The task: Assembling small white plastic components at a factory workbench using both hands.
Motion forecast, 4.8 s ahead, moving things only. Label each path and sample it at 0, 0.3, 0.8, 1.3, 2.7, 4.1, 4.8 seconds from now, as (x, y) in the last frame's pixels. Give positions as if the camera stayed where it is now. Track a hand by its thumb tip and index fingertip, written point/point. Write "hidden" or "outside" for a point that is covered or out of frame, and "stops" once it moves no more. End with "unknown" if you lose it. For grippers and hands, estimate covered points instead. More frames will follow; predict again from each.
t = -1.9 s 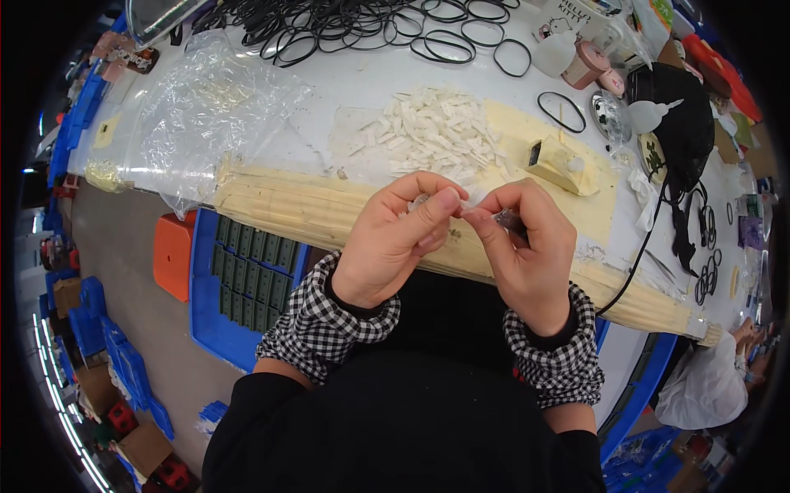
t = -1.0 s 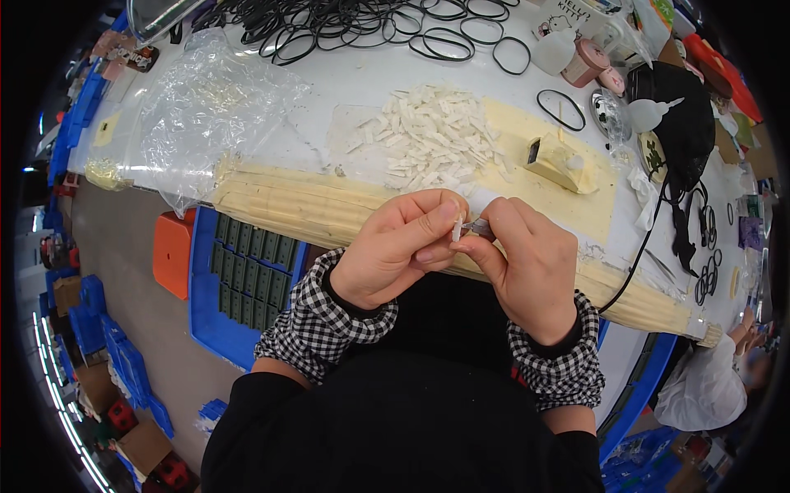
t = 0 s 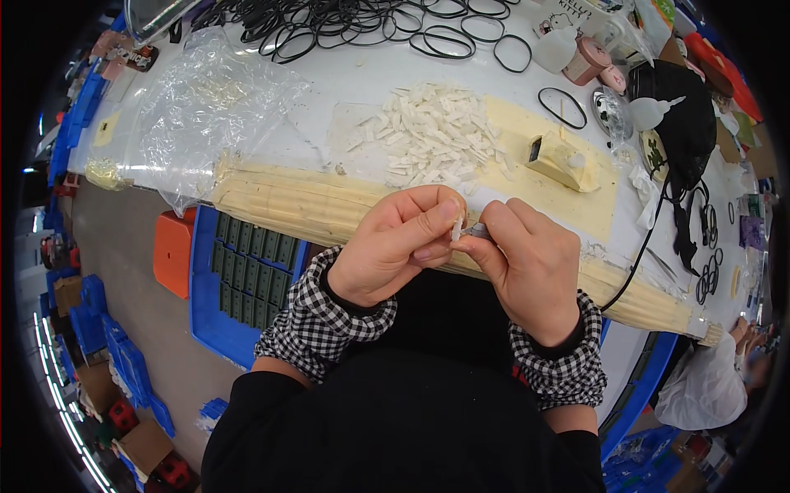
small metal blade: (478, 230) (477, 231) (478, 229) (481, 226) (519, 223) (482, 226) hidden
handful of white plastic parts: hidden hidden hidden (416, 211) (391, 207) hidden hidden
left hand: (449, 198)/(458, 224) (449, 199)/(458, 223) (447, 198)/(456, 222) (447, 200)/(450, 219) (385, 159)/(401, 185) (452, 193)/(450, 224) (452, 199)/(445, 225)
right hand: (456, 244)/(498, 235) (457, 242)/(499, 233) (453, 243)/(493, 233) (454, 239)/(496, 230) (517, 225)/(511, 208) (455, 240)/(496, 231) unknown

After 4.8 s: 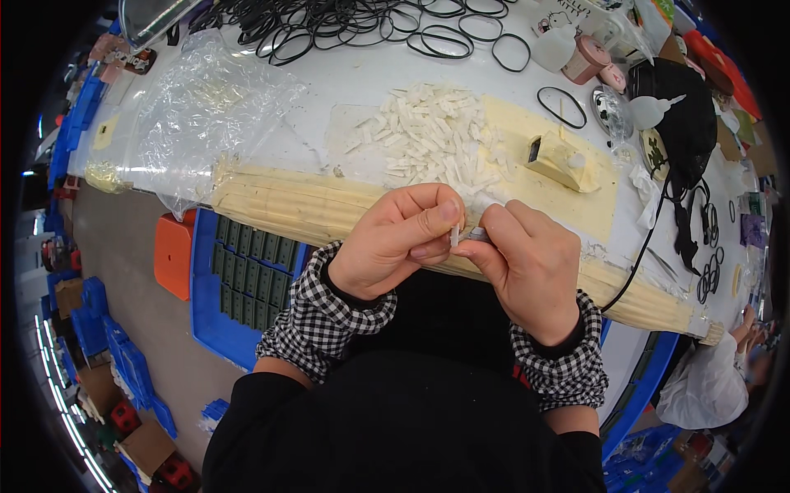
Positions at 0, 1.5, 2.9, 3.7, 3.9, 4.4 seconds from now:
small metal blade: hidden (499, 211) (484, 221) (485, 224) hidden hidden
left hand: (450, 202)/(443, 228) (433, 174)/(449, 188) (452, 197)/(461, 219) unknown

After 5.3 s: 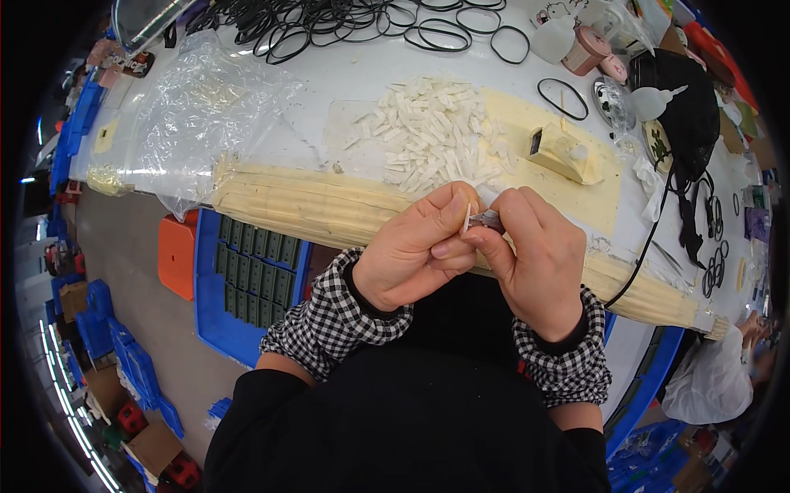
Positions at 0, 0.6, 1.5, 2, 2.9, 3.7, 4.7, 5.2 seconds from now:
small metal blade: (488, 219) (559, 201) (539, 215) (503, 217) (489, 228) (489, 228) (547, 208) (506, 191)
handful of white plastic parts: hidden hidden (427, 198) hidden hidden hidden hidden (413, 214)
small white plastic part: (467, 219) (459, 204) hidden hidden hidden hidden hidden hidden
small white plastic part: hidden hidden (478, 184) (467, 219) (468, 227) (469, 232) (463, 214) hidden
left hand: (455, 193)/(466, 214) (447, 183)/(454, 201) (456, 188)/(469, 186) (458, 193)/(471, 215) (461, 201)/(473, 220) (462, 204)/(475, 223) (450, 190)/(463, 210) (424, 166)/(445, 180)
right hand: (462, 233)/(498, 224) (525, 200)/(540, 196) (510, 208)/(515, 181) (470, 241)/(504, 215) (462, 242)/(499, 228) (462, 248)/(502, 232) (505, 214)/(528, 208) (502, 198)/(512, 189)

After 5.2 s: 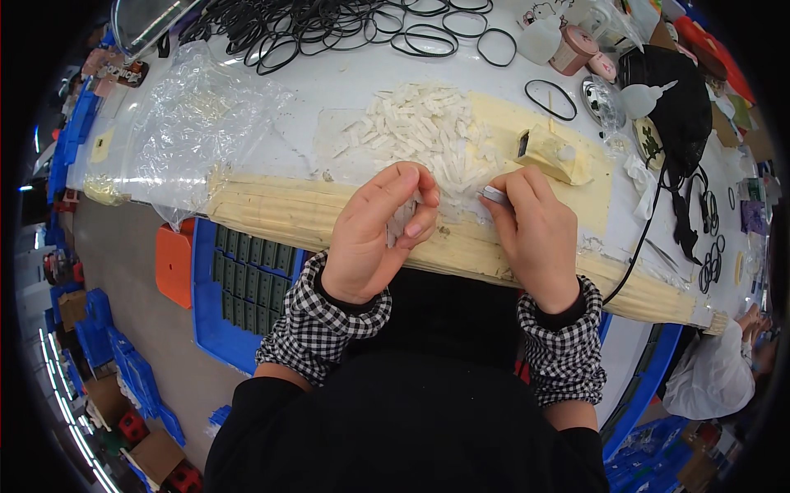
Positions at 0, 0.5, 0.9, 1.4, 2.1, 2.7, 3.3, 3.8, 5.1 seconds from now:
small metal blade: (494, 195) (506, 236) (487, 219) (477, 227) (474, 234) (474, 238) (474, 237) (485, 206) (531, 218)
handful of white plastic parts: (400, 221) hidden hidden hidden hidden (414, 219) (414, 218) (391, 204) (416, 219)
small white plastic part: hidden (465, 205) (454, 217) (454, 231) (452, 237) (450, 238) (450, 238) (431, 210) hidden
left hand: (410, 173)/(431, 186) (448, 194)/(461, 202) (440, 190)/(451, 214) (444, 201)/(449, 225) (445, 206)/(446, 231) (445, 208)/(444, 232) (444, 207)/(444, 229) (421, 187)/(416, 205) (417, 174)/(459, 185)
right hand: (491, 202)/(500, 193) (477, 225)/(487, 207) (455, 240)/(490, 219) (452, 243)/(491, 233) (452, 249)/(490, 238) (453, 253)/(490, 238) (452, 252)/(491, 238) (491, 211)/(482, 187) (502, 212)/(502, 199)

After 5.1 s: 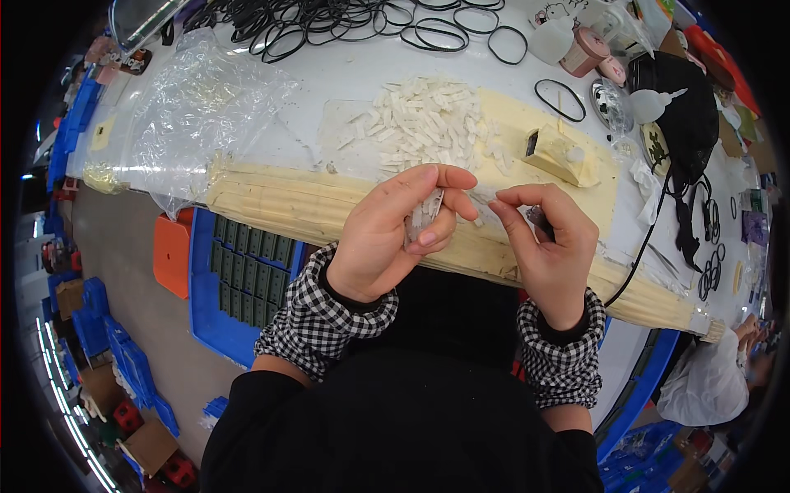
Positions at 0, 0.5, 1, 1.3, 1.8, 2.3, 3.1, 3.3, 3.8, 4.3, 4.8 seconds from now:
small metal blade: (538, 218) (522, 257) (521, 235) (538, 223) (524, 209) (498, 225) (505, 244) (520, 234) (556, 208) (498, 201) (508, 232)
handful of white plastic parts: (423, 214) (438, 210) (438, 224) (439, 234) (431, 209) (434, 214) (439, 223) (432, 222) (414, 220) (410, 208) (438, 211)
small white plastic part: (483, 200) (473, 225) (469, 216) (482, 210) (476, 214) (476, 224) (479, 239) (477, 226) hidden hidden hidden
left hand: (426, 169)/(468, 181) (440, 178)/(468, 160) (459, 190)/(487, 168) (452, 189)/(474, 201) (462, 199)/(467, 217) (461, 203)/(468, 226) (466, 215)/(466, 238) (462, 210)/(466, 227) (411, 181)/(426, 192) (417, 164)/(437, 174) (471, 201)/(484, 202)
right hand: (510, 211)/(510, 198) (495, 235)/(496, 219) (481, 220)/(481, 215) (494, 212)/(497, 215) (479, 236)/(499, 218) (466, 241)/(502, 227) (475, 256)/(495, 255) (481, 247)/(500, 243) (531, 206)/(535, 195) (505, 210)/(510, 195) (499, 222)/(508, 206)

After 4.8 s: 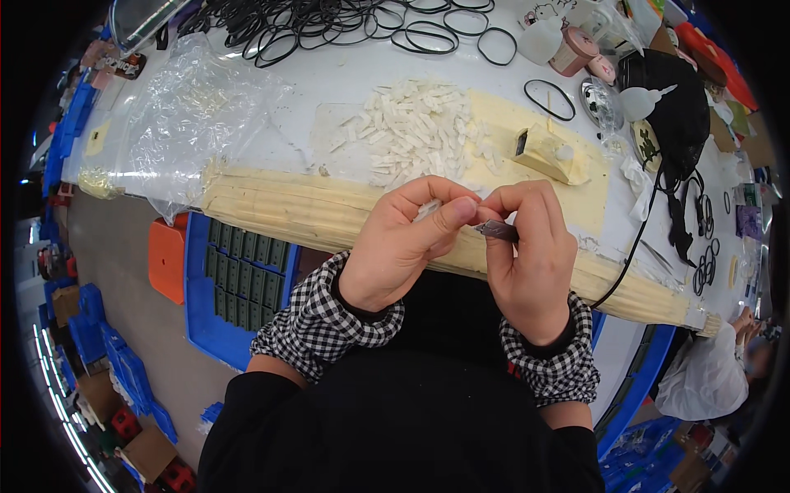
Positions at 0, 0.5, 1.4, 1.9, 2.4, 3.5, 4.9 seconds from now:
small metal blade: (497, 230) (489, 232) (475, 228) (475, 229) (477, 230) (498, 226) (504, 240)
small white plastic part: (478, 205) (460, 217) (452, 229) (451, 231) (452, 230) (448, 224) hidden
left hand: (460, 200)/(473, 201) (443, 192)/(455, 210) (444, 194)/(449, 226) (445, 196)/(447, 227) (443, 196)/(445, 227) (441, 194)/(442, 224) (446, 208)/(457, 210)
right hand: (488, 221)/(496, 205) (454, 247)/(479, 227) (449, 240)/(492, 234) (450, 241)/(496, 234) (451, 242)/(498, 235) (467, 237)/(501, 234) (464, 234)/(474, 222)

